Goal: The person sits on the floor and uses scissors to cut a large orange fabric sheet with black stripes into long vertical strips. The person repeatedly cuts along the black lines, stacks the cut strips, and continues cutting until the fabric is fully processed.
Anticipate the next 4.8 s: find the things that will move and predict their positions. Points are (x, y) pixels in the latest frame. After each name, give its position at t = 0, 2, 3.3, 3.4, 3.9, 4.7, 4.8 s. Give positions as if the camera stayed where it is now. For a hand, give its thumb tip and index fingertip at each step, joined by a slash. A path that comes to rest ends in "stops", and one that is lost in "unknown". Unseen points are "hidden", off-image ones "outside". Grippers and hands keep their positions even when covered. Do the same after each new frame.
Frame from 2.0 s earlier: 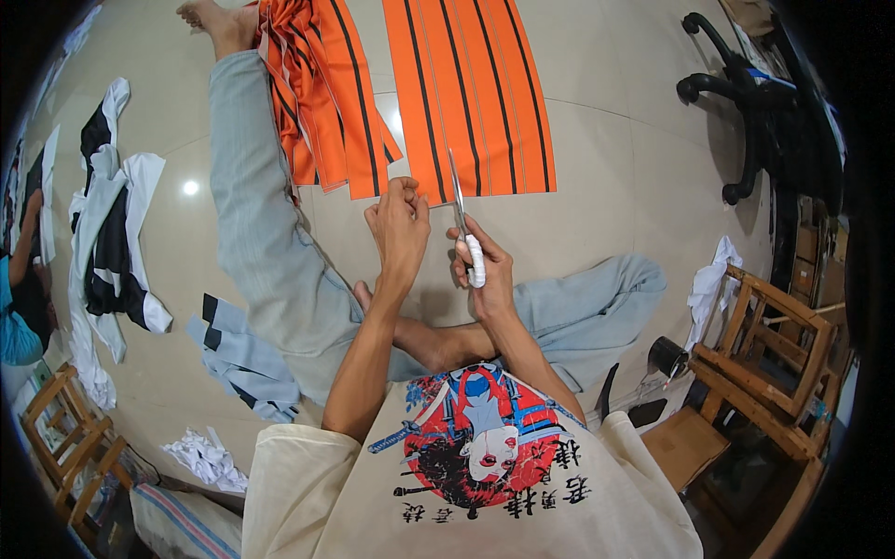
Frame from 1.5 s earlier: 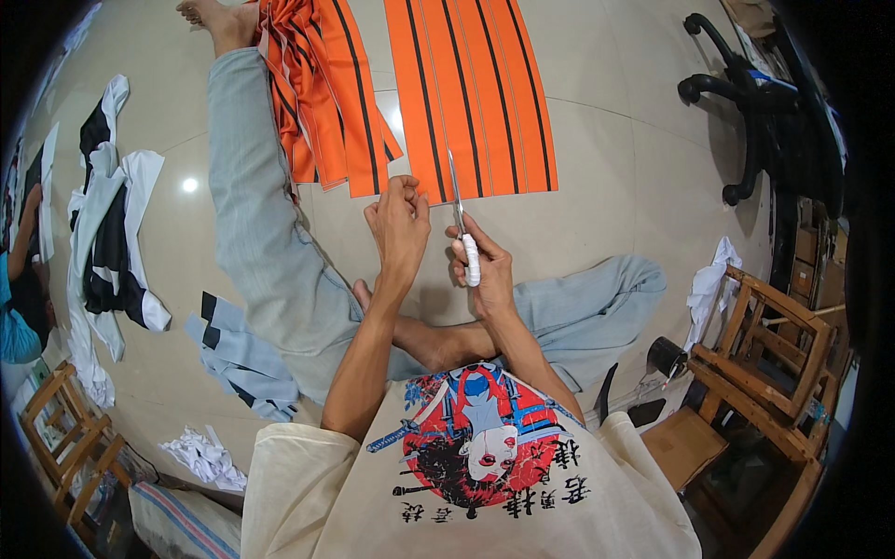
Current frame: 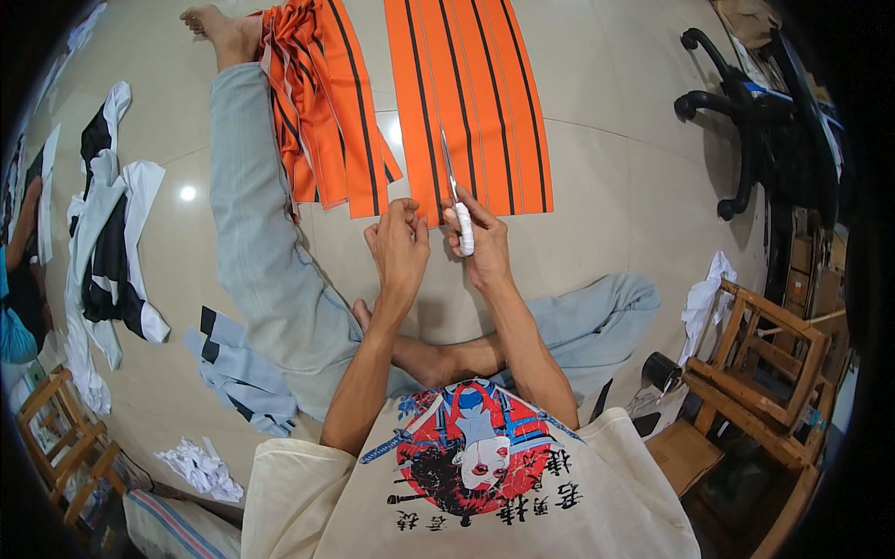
scissors with white-wrapped handle: (456, 198) (444, 131) (440, 89) (438, 84) (436, 67) (432, 46) (434, 45)
right hand: (448, 210)/(454, 188) (438, 142)/(444, 128) (431, 97)/(437, 88) (431, 91)/(439, 82) (427, 71)/(436, 65) (424, 54)/(432, 47) (424, 50)/(433, 44)

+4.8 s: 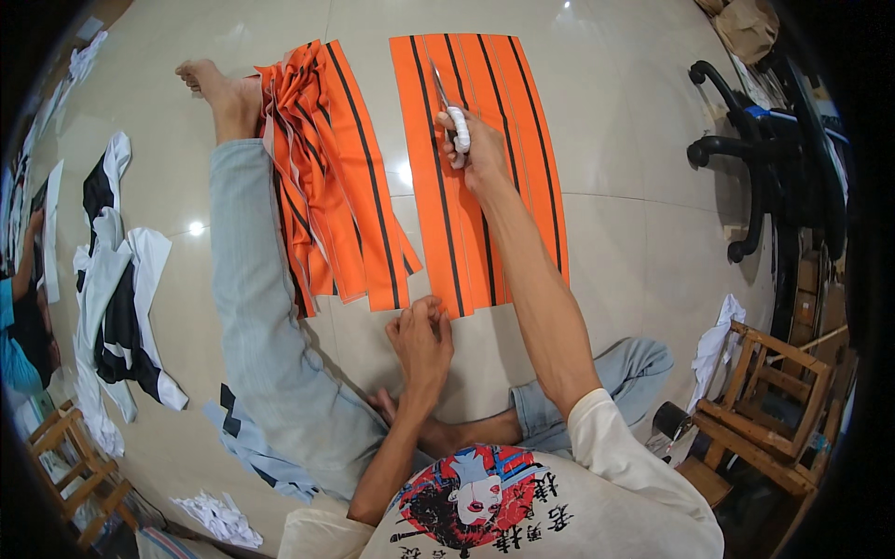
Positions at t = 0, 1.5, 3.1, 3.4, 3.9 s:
scissors with white-wrapped handle: (449, 109) (436, 73) (342, 69) (543, 218) (628, 280)
orange fabric strip with one black stripe: (438, 168) (437, 163) (372, 166) (384, 159) (384, 159)
left hand: (444, 316)/(437, 302) (443, 316)/(436, 302) (386, 302)/(370, 292) (416, 464)/(388, 406) unknown
right hand: (440, 117)/(447, 106) (425, 77)/(431, 68) (340, 95)/(348, 73) (532, 236)/(543, 204) (616, 294)/(632, 278)

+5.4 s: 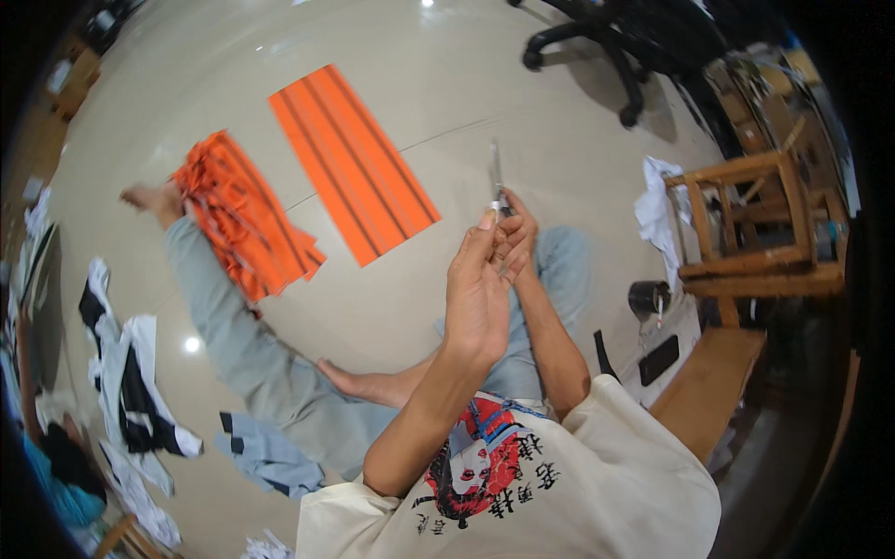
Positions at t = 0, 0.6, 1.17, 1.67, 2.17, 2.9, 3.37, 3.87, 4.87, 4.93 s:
left hand: (476, 219)/(496, 226) (641, 267)/(651, 266) (587, 244)/(595, 260) (600, 276)/(601, 256) (610, 293)/(619, 282) (607, 293)/(610, 278) (606, 290)/(605, 288) (585, 268)/(590, 292) (300, 307)/(313, 322) (290, 317)/(302, 332)

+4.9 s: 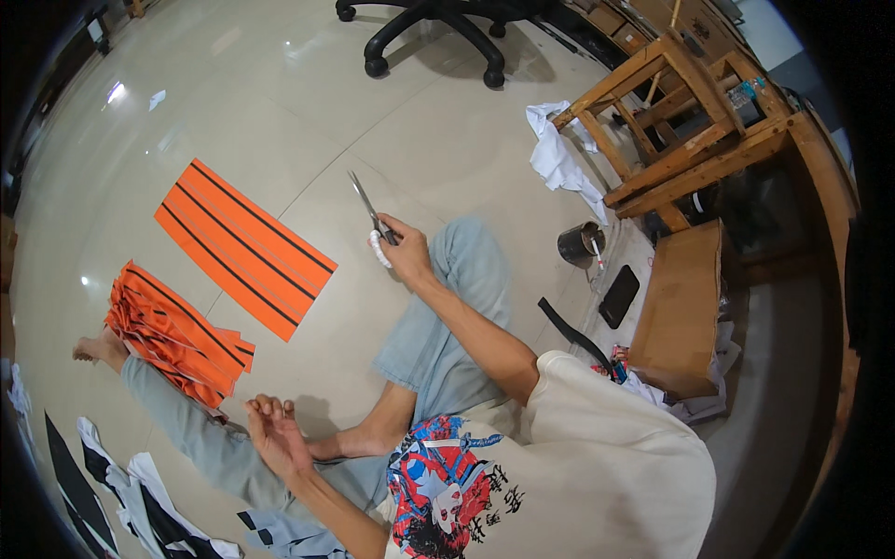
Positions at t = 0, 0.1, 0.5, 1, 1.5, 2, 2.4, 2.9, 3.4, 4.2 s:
scissors with white-wrapped handle: (375, 219) (376, 224) (374, 220) (375, 220) (373, 220) (373, 219) (368, 219) (373, 219) (375, 222) (362, 329)
left hand: (244, 400)/(261, 409) (240, 411)/(255, 421) (210, 455)/(228, 455) (181, 490)/(205, 491) (168, 545)/(177, 531) (146, 531)/(162, 519) (470, 338)/(465, 322) (392, 303)/(408, 320) (411, 331)/(397, 325) (328, 384)/(313, 371)
right hand: (376, 241)/(378, 221) (377, 244)/(379, 224) (377, 239)/(378, 218) (376, 239)/(380, 218) (373, 239)/(377, 218) (375, 238)/(378, 218) (370, 237)/(374, 218) (374, 239)/(377, 219) (374, 239)/(378, 220) (376, 347)/(366, 323)

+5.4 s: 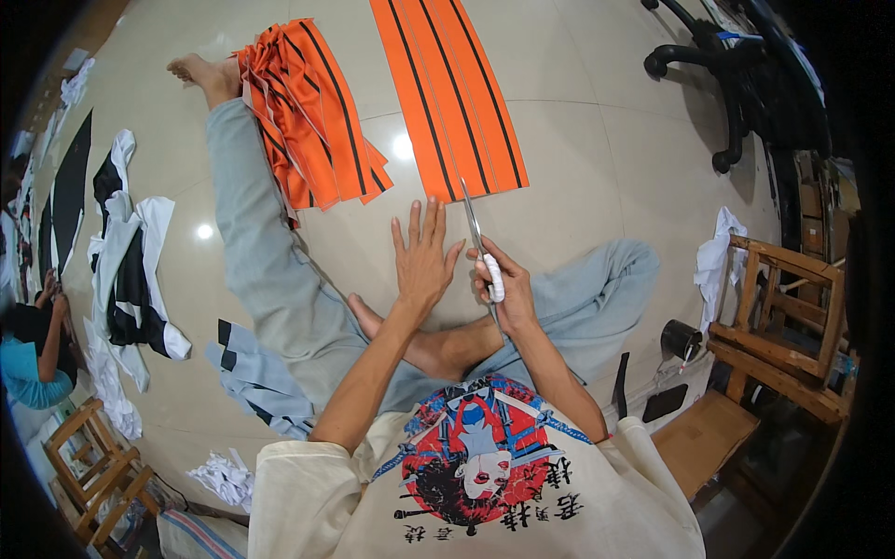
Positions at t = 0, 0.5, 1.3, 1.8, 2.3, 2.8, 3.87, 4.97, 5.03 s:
scissors with white-wrapped handle: (480, 245) (479, 245) (476, 232) (474, 230) (467, 210) (464, 188) (459, 160) (452, 128) (452, 128)
right hand: (478, 265)/(481, 238) (477, 265)/(480, 238) (472, 247)/(475, 223) (469, 243)/(473, 220) (464, 222)/(467, 200) (460, 202)/(463, 183) (454, 173)/(457, 157) (446, 139)/(450, 126) (446, 136)/(450, 124)

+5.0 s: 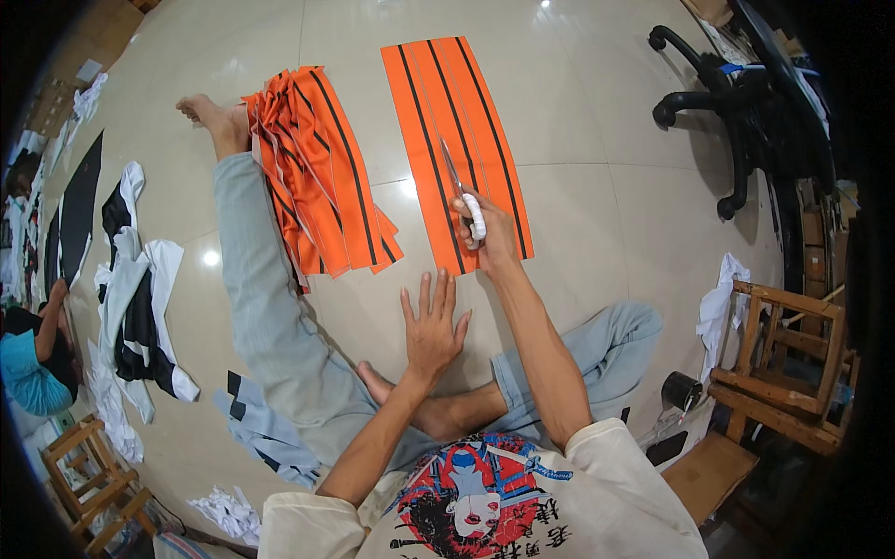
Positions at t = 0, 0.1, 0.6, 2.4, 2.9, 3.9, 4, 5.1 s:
scissors with white-wrapped handle: (461, 191) (462, 191) (459, 177) (443, 134) (439, 117) (433, 101) (433, 98) (425, 76)
right hand: (456, 204)/(460, 188) (456, 201)/(459, 186) (455, 186)/(458, 173) (436, 139)/(442, 129) (432, 123)/(439, 115) (428, 105)/(430, 101) (428, 103)/(430, 99) (418, 80)/(422, 76)

